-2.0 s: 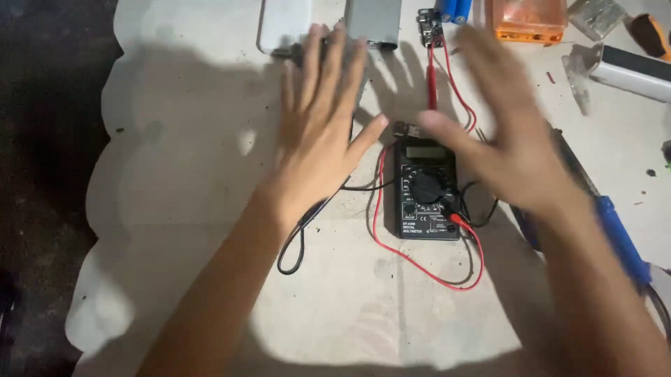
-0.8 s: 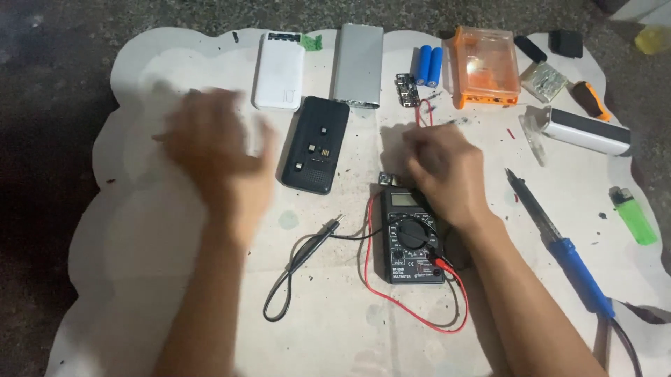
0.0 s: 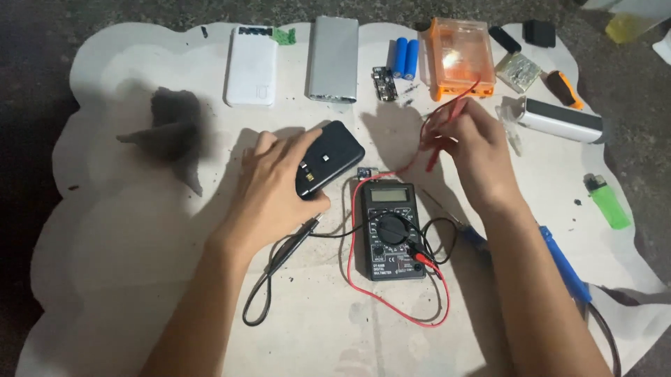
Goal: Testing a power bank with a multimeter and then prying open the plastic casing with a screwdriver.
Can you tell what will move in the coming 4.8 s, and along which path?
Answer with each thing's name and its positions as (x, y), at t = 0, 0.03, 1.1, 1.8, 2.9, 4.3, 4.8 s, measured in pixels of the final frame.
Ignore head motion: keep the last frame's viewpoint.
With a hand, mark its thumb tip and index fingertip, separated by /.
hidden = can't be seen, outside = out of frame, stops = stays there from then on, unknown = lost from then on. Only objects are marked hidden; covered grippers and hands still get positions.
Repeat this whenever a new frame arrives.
red test probe: (449, 124) (452, 121) (472, 138) hidden hidden (420, 150) (408, 184)
black test probe: (292, 244) (292, 244) (292, 244) (293, 247) (263, 251) (256, 237) (256, 237)
blue-handled screwdriver: (467, 231) (467, 231) (467, 231) (488, 252) (565, 221) stops
left hand: (324, 198)/(321, 127) (325, 197)/(323, 125) (336, 178)/(303, 123) (287, 280)/(285, 253) (245, 276)/(250, 258) (400, 198)/(407, 185) (377, 194)/(382, 184)
right hand: (438, 129)/(437, 131) (444, 127)/(440, 130) (467, 89)/(470, 100) (496, 273)/(502, 262) (545, 231)/(557, 229) (407, 159)/(390, 174) (450, 148)/(425, 174)

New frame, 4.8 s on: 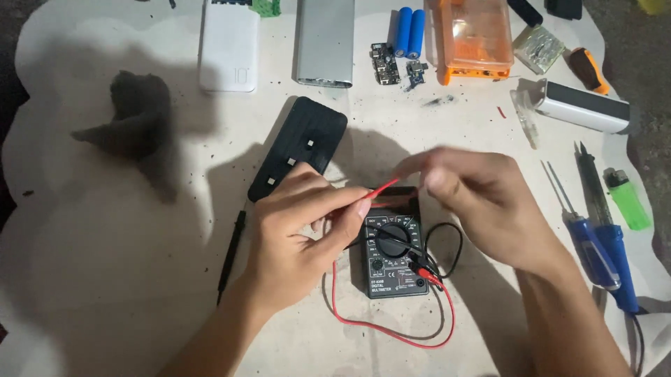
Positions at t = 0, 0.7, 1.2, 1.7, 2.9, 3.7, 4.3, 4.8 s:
red test probe: (404, 176) (409, 179) (399, 204) (389, 198) (391, 202) (387, 206) (387, 217) (452, 169)
left hand: (365, 204)/(371, 191) (357, 195)/(366, 189) (366, 209)/(370, 197) (374, 221)/(369, 169) (373, 214)/(372, 200) (377, 217)/(368, 196) (380, 219)/(367, 209) (297, 152)/(291, 141)
right hand: (455, 151)/(423, 178) (426, 181)/(408, 179) (415, 197)/(398, 194) (396, 203)/(374, 181) (389, 215)/(365, 202) (377, 227)/(391, 230) (368, 222)/(391, 228) (450, 156)/(410, 146)

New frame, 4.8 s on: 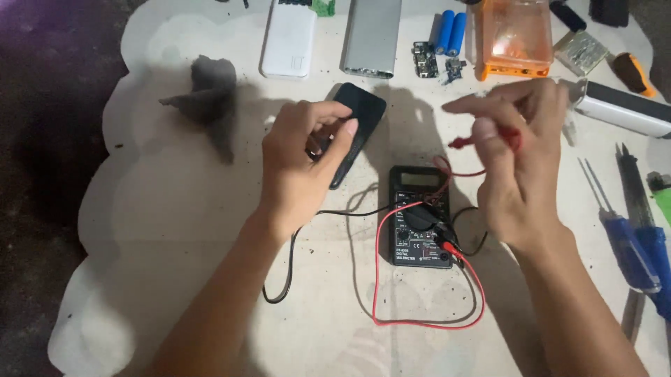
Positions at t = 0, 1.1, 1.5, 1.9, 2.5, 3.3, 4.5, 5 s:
black power bank: (346, 131) (369, 146) (372, 146) (371, 148) stops
black multimeter: (421, 217) (421, 217) (426, 219) (468, 235) (354, 264) (321, 250) (241, 193) (241, 193)
red test probe: (484, 139) (470, 117) (427, 232) (483, 258) (435, 247) hidden (292, 205) (292, 205)
black test probe: (275, 210) (275, 210) (275, 210) (275, 210) (275, 210) (275, 210) (275, 210) (209, 170)
left hand: (346, 123)/(342, 113) (345, 192)/(333, 123) (350, 183)/(334, 128) (350, 182)/(330, 121) (342, 183)/(337, 124) (320, 262)/(282, 200) (407, 244)/(401, 179) (149, 210)/(136, 216)
right hand: (483, 124)/(447, 122) (478, 111)/(451, 118) (431, 270)/(408, 245) (484, 281)/(462, 261) (414, 283)/(397, 245) (299, 299)/(345, 222) (600, 260)/(607, 241) (234, 164)/(223, 168)

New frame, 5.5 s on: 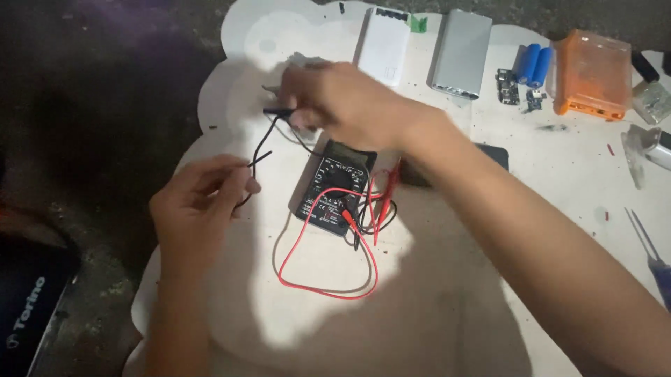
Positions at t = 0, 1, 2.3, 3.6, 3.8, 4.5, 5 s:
black power bank: (477, 162) (477, 162) (477, 162) (477, 162) (477, 162) (518, 187) (512, 195)
black test probe: (285, 112) (364, 188) (338, 197) (276, 164) stops
blue-handled screwdriver: (658, 267) (658, 267) (658, 267) (658, 267) outside (614, 260) (627, 267)
left hand: (241, 173)/(239, 165) (312, 206)/(313, 203) (309, 210)/(300, 199) (273, 178)/(262, 169) (435, 168)/(439, 144) (510, 244)/(515, 163) (492, 254)/(506, 180)
right hand: (316, 124)/(310, 132) (379, 194)/(362, 182) (360, 206)/(341, 189) outside outside (609, 265)/(622, 245) (611, 277)/(613, 247)

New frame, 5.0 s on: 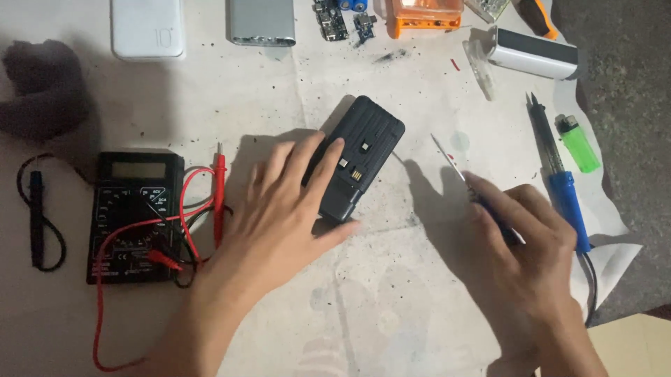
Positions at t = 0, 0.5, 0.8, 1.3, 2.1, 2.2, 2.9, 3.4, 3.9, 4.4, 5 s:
black power bank: (352, 159) (318, 121) (256, 81) (220, 75) (278, 91) (276, 91) (281, 140) (308, 187) (309, 186) (320, 186) (326, 174)
blue-handled screwdriver: (482, 199) (471, 237) (381, 279) (344, 204) (380, 122) (432, 163) (427, 183) (402, 221) (379, 320) (360, 285) (377, 256)
left hand: (355, 231)/(341, 143) (311, 160)/(293, 128) (177, 111)/(234, 103) (109, 110)/(187, 89) (198, 119)/(251, 117) (192, 113)/(252, 113) (205, 115)/(208, 194) (269, 132)/(222, 196) (268, 132)/(231, 189) (296, 162)/(304, 147) (277, 158)/(299, 160)
right hand: (470, 215)/(467, 182) (467, 242)/(466, 211) (375, 284)/(351, 268) (333, 214)/(323, 190) (390, 111)/(405, 141) (438, 135)/(445, 163) (446, 158)/(448, 135) (402, 185)/(410, 160) (412, 291)/(421, 248) (381, 278)/(376, 245) (440, 273)/(459, 225)

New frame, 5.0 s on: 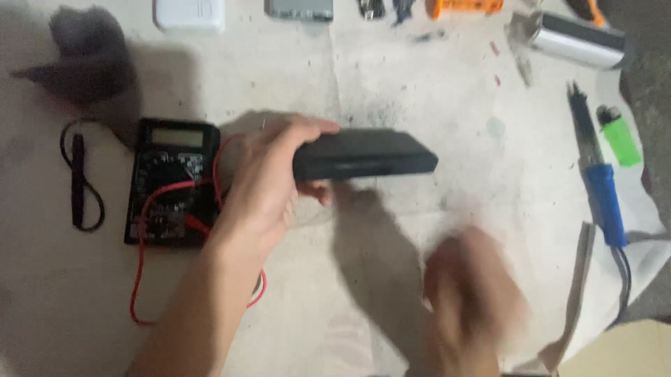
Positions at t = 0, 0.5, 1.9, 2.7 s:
blue-handled screwdriver: (421, 227) (431, 208) (500, 131) (531, 136)
left hand: (315, 134)/(336, 138) (315, 129)/(338, 134) (381, 189)/(371, 124) (382, 189)/(372, 123)
right hand: (480, 254)/(503, 205) (447, 255)/(435, 240) (572, 44)/(548, 114) (536, 62)/(535, 143)

